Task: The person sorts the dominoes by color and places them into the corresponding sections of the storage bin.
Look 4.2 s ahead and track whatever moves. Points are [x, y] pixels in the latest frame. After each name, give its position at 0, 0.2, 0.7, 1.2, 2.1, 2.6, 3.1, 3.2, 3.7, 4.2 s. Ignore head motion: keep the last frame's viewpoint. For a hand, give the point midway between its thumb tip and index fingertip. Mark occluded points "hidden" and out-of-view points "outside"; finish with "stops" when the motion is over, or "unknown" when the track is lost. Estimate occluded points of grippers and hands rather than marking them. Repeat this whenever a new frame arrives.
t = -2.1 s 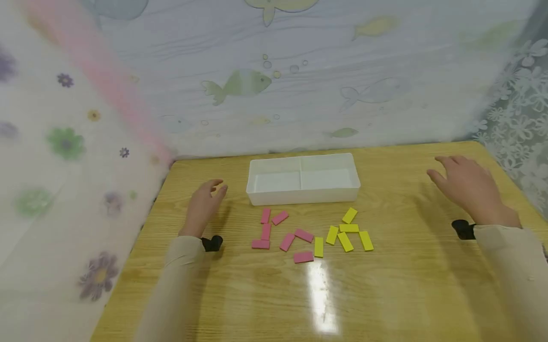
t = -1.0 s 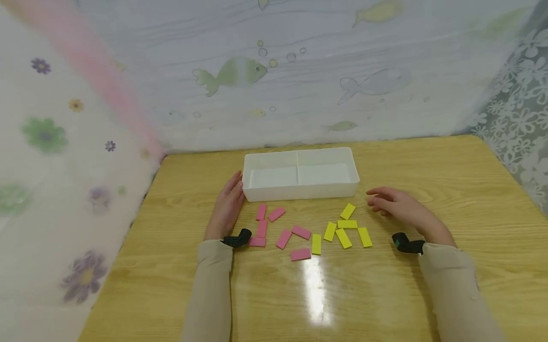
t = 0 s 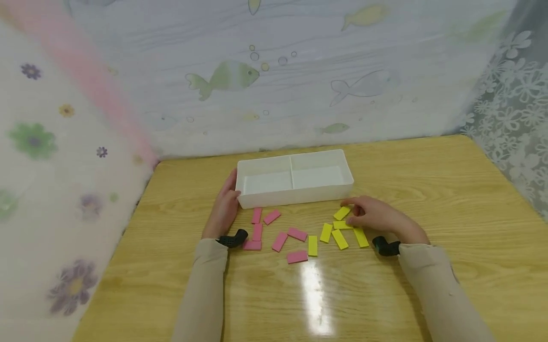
yellow domino: [342, 213] [340, 215] [341, 218] [338, 213] [337, 208] [340, 194] [348, 180] [349, 179] [345, 178] [345, 178]
right hand: [341, 213] [343, 214] [345, 218] [343, 216] [338, 206] [343, 193] [352, 180] [352, 180] [346, 180] [345, 181]

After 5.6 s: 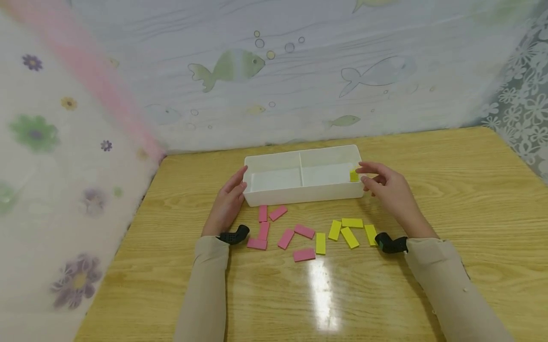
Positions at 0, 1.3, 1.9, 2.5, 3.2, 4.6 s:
right hand: [357, 171] [359, 187] [351, 199] [347, 210] [348, 218] [348, 224]

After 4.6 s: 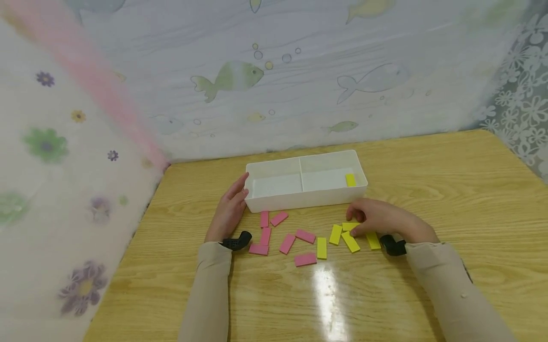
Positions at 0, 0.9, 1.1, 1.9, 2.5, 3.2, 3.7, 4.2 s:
yellow domino: [352, 226] [352, 224] [351, 224] [352, 224] [352, 219] [354, 207] [355, 201] [355, 183]
right hand: [348, 227] [348, 225] [348, 225] [350, 225] [349, 218] [351, 209] [352, 207] [355, 191]

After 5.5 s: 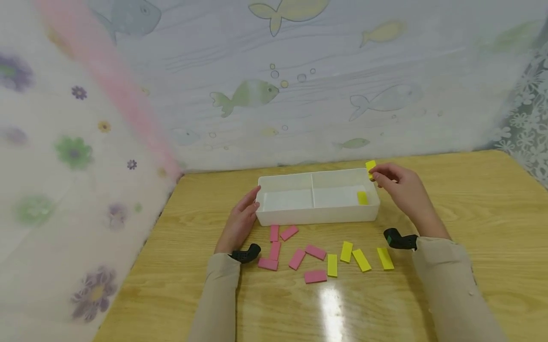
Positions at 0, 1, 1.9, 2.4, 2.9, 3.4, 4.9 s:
yellow domino: [372, 170] [363, 181] [357, 187] [351, 190] stops
right hand: [368, 174] [360, 185] [359, 182] [359, 183] [362, 183] [359, 185] [360, 235]

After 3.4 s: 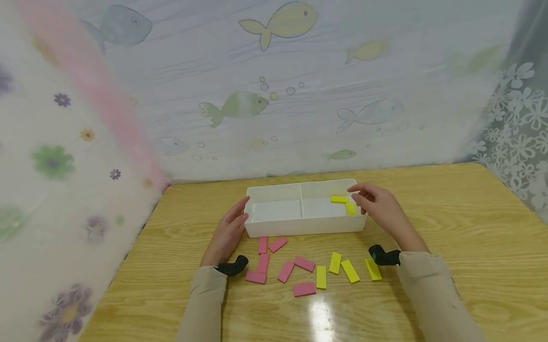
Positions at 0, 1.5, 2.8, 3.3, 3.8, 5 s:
yellow domino: [373, 270] [373, 270] [370, 270] [365, 262] [360, 256] [343, 231]
right hand: [347, 194] [349, 244] [357, 263] [355, 259] [348, 255] [341, 233]

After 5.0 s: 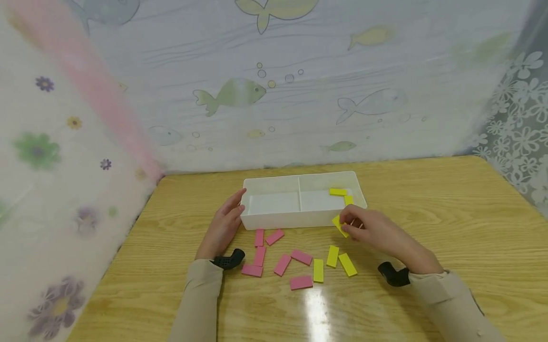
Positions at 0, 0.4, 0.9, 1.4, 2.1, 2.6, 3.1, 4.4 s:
yellow domino: [341, 226] [343, 212] [350, 199] [346, 189] [334, 178] [325, 170] [320, 179] [310, 196]
right hand: [339, 228] [340, 219] [345, 206] [343, 192] [328, 182] [318, 175] [316, 184] [310, 191]

